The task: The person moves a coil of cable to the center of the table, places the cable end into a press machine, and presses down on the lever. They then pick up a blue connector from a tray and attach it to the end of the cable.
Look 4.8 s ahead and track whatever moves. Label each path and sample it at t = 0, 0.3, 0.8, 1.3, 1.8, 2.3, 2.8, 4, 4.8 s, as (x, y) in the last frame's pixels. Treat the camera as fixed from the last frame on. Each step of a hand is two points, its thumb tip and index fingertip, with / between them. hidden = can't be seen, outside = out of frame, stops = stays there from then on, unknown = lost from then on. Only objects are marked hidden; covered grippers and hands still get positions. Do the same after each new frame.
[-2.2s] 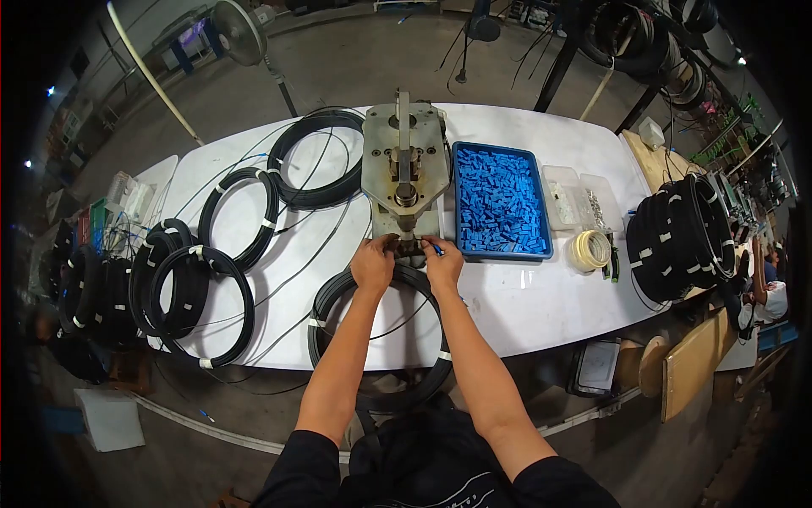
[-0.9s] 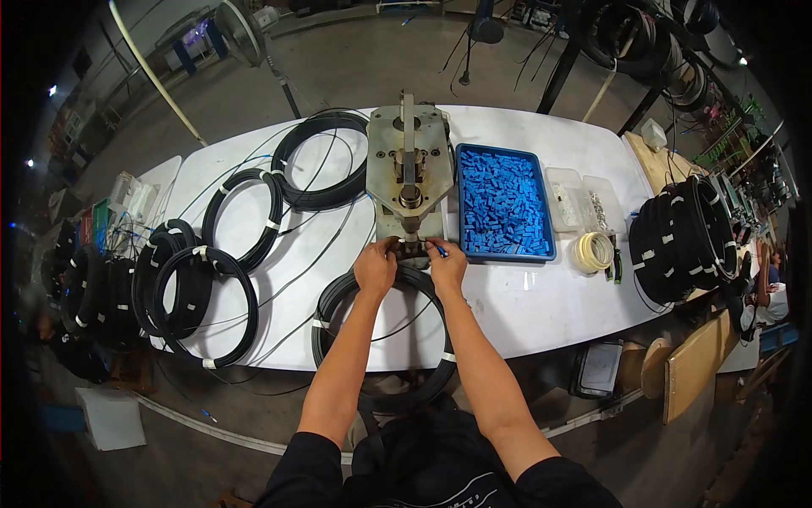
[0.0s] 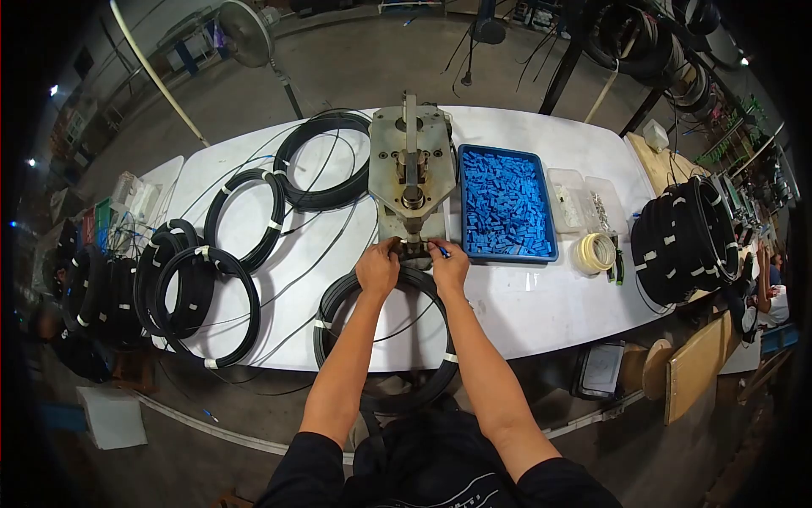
coiled black cable: (412, 277) (412, 276) (413, 277) (412, 276) (416, 279) (406, 275) (411, 272) (420, 266) (418, 262)
left hand: (391, 252)/(394, 240) (391, 252)/(394, 240) (392, 252)/(395, 240) (391, 253)/(395, 240) (410, 258)/(404, 253) (473, 257)/(477, 257) (479, 255)/(485, 252) (492, 243)/(494, 241) (498, 248)/(503, 241)
right hand: (430, 245)/(432, 241) (430, 245)/(432, 241) (430, 245)/(432, 241) (430, 245)/(432, 241) (437, 260)/(438, 261) (462, 270)/(464, 271) (491, 269)/(488, 269) (523, 233)/(519, 227) (520, 243)/(519, 232)

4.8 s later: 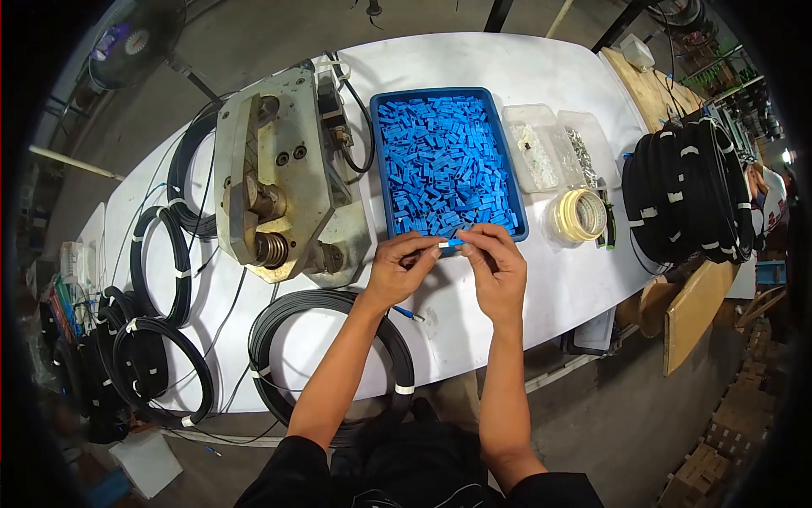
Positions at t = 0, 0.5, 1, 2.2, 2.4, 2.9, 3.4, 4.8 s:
blue connector housing: (455, 241) (459, 238) (458, 238) (462, 238) (456, 239) (450, 235) (427, 252) (404, 301)
left hand: (435, 252)/(442, 240) (438, 252)/(442, 249) (439, 251)/(442, 247) (438, 251)/(441, 242) (436, 252)/(440, 243) (436, 249)/(439, 246) (426, 250)/(432, 250) (395, 293)/(396, 289)
right hand: (465, 248)/(461, 233) (469, 241)/(467, 227) (467, 242)/(465, 228) (468, 245)/(468, 228) (464, 245)/(462, 230) (456, 237)/(457, 217) (430, 261)/(440, 241) (402, 303)/(411, 294)

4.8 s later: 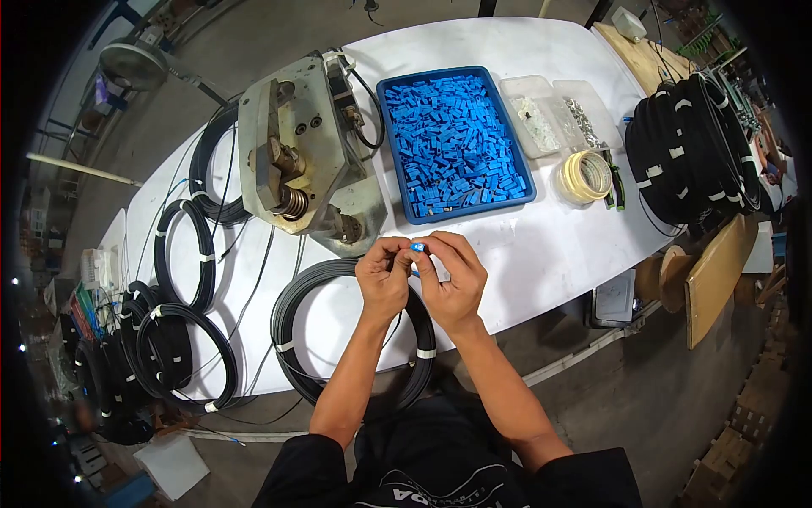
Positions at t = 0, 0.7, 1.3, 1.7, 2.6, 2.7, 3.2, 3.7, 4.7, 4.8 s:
blue connector housing: (417, 248) (441, 235) (432, 247) (434, 235) (429, 243) (429, 241) (428, 231) (435, 228) (417, 229) (427, 225)
left hand: (410, 246)/(410, 243) (426, 250)/(425, 246) (424, 260)/(427, 256) (428, 257)/(429, 246) (421, 262)/(428, 260) (422, 258)/(427, 258) (424, 243)/(431, 247) (427, 241)/(426, 239) (408, 242)/(421, 257) (424, 239)/(434, 248)
right hand: (416, 250)/(424, 240) (437, 244)/(435, 236) (435, 247)/(430, 240) (440, 230)/(435, 225) (439, 230)/(434, 229) (440, 229)/(436, 229) (434, 224)/(431, 224) (443, 222)/(433, 218) (420, 235)/(418, 226) (429, 228)/(425, 220)

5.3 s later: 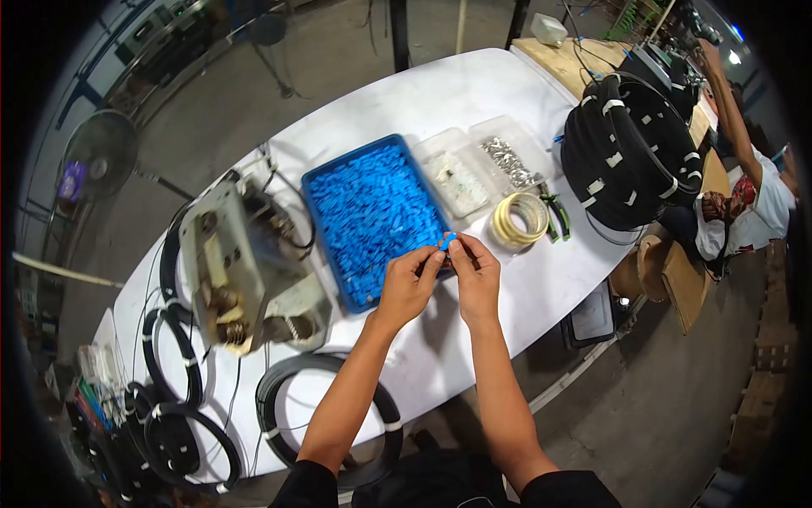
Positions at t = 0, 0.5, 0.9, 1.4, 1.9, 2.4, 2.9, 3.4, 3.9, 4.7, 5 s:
coiled black cable: (320, 362) (337, 327) (334, 327) (331, 328) (332, 326) (332, 323) (332, 324) (332, 329) (324, 330) (318, 342) (307, 354)
blue connector housing: (447, 241) (447, 215) (445, 217) (441, 215) (425, 224) (434, 227) (442, 228) (443, 229) (417, 225) (406, 245) (415, 251)
small translucent dust cap: hidden hidden hidden (455, 181) (444, 213) (439, 212) (450, 213) (451, 213) (421, 216) hidden hidden
left hand: (441, 254)/(441, 255) (442, 222)/(448, 234) (441, 225)/(447, 234) (440, 223)/(444, 228) (424, 230)/(433, 229) (431, 232)/(438, 224) (440, 233)/(443, 228) (439, 234)/(440, 226) (412, 233)/(419, 232) (406, 256)/(414, 257) (415, 258)/(420, 251)
right hand: (453, 242)/(447, 234) (476, 190)/(473, 186) (467, 200)/(464, 201) (459, 181)/(457, 180) (448, 212)/(448, 202) (451, 220)/(441, 210) (457, 215)/(452, 192) (459, 212)/(456, 198) (420, 227)/(423, 210) (409, 246)/(413, 232) (421, 251)/(424, 235)

